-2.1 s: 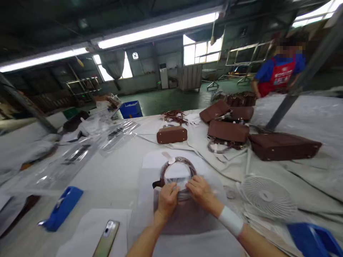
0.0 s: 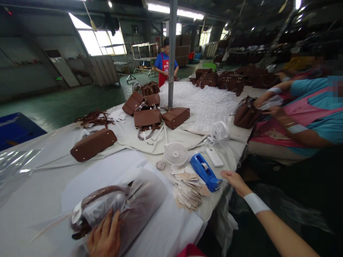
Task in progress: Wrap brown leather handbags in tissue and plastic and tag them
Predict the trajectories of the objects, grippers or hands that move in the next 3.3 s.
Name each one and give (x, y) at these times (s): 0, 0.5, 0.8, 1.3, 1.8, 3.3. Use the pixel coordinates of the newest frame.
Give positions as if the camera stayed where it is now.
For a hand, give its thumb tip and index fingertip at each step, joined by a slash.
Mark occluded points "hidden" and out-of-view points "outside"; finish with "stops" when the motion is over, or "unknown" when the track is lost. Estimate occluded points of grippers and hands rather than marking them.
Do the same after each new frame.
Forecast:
brown leather handbag: (115, 211) (112, 213) (120, 212) (122, 208) (122, 210) (99, 231)
white tissue wrapping sheet: (138, 203) (136, 205) (130, 212) (120, 227) (118, 233) (88, 255)
piece of clear tape: (220, 177) (219, 188) (191, 195) (101, 217) (112, 208) hidden
left hand: (116, 221)/(117, 210) (116, 221)/(117, 209) (114, 219)/(117, 205) (112, 221)/(115, 208) (110, 226)/(109, 206) outside
right hand: (219, 173)/(220, 177) (222, 187)/(224, 193) unknown

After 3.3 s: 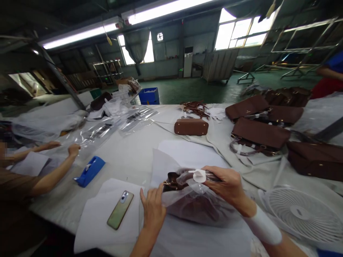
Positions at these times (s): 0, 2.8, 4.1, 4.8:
brown leather handbag: (196, 200) (183, 208) (183, 208) (178, 203)
white tissue wrapping sheet: (196, 211) hidden (141, 222) (141, 222)
thin white tag string: hidden (313, 233) (176, 216) (168, 199)
right hand: (204, 175)/(204, 172) (325, 230)/(308, 215) (180, 217)/(180, 219) (169, 199)/(168, 198)

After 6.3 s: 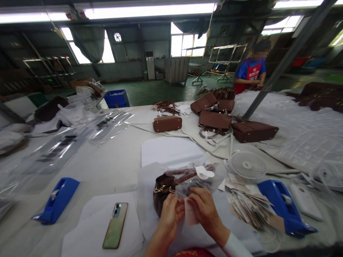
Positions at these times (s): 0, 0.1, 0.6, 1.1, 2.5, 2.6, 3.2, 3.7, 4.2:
paper hang tag: (191, 212) (191, 196) (186, 197) (186, 198) (184, 205) (184, 204) (183, 204) hidden hidden
thin white tag string: (180, 194) (182, 191) (181, 187) (181, 188) (183, 190) (183, 191) (183, 192) (181, 193) (182, 200)
left hand: (179, 193)/(176, 198) (177, 192)/(176, 198) (175, 187)/(176, 189) (177, 190)/(176, 194) (182, 192)/(185, 197) (182, 192)/(184, 197) (181, 192)/(183, 197) (182, 191)/(178, 195) (184, 201)/(178, 200)
right hand: (192, 198)/(190, 198) (195, 194)/(194, 195) (190, 190)/(187, 186) (190, 189)/(187, 185) (184, 187)/(183, 193) (184, 188)/(183, 193) (182, 190)/(182, 196) (181, 188)/(181, 196) (182, 195)/(181, 205)

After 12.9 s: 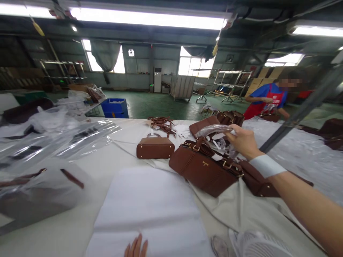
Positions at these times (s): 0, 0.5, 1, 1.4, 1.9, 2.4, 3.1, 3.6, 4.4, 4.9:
brown leather handbag: (205, 170) outside outside outside outside outside outside outside (150, 250) (150, 250)
white tissue wrapping sheet: (147, 214) (147, 214) (147, 214) (147, 214) (147, 214) (147, 214) (147, 214) (147, 214) (147, 214) outside
right hand: (224, 128)/(227, 129) (163, 184)/(175, 180) (120, 254)/(133, 247) (126, 225)/(137, 201) (162, 228)/(170, 198) outside outside/(212, 240) outside outside outside

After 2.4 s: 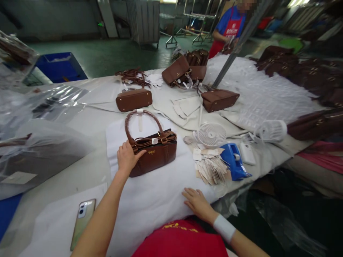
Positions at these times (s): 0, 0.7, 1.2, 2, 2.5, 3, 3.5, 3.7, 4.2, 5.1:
white tissue wrapping sheet: (153, 189) (153, 189) (153, 189) (153, 189) (161, 186) (167, 189) (151, 161) (151, 157) (155, 150) (156, 156)
left hand: (145, 149)/(130, 142) (145, 149)/(133, 147) (144, 148)/(131, 145) (151, 232)/(155, 216) (162, 224)/(156, 207) (145, 203)/(152, 198) (130, 154)/(133, 158) (129, 145)/(130, 151) (140, 131)/(144, 123) (135, 139)/(137, 147)
right hand: (188, 199)/(183, 193) (188, 143)/(187, 137) (182, 154)/(181, 156) (191, 209)/(186, 212) (188, 200)/(187, 203) (190, 178)/(187, 177) (170, 168)/(160, 165) (159, 159)/(148, 155) (151, 140)/(146, 132) (150, 157)/(142, 141)

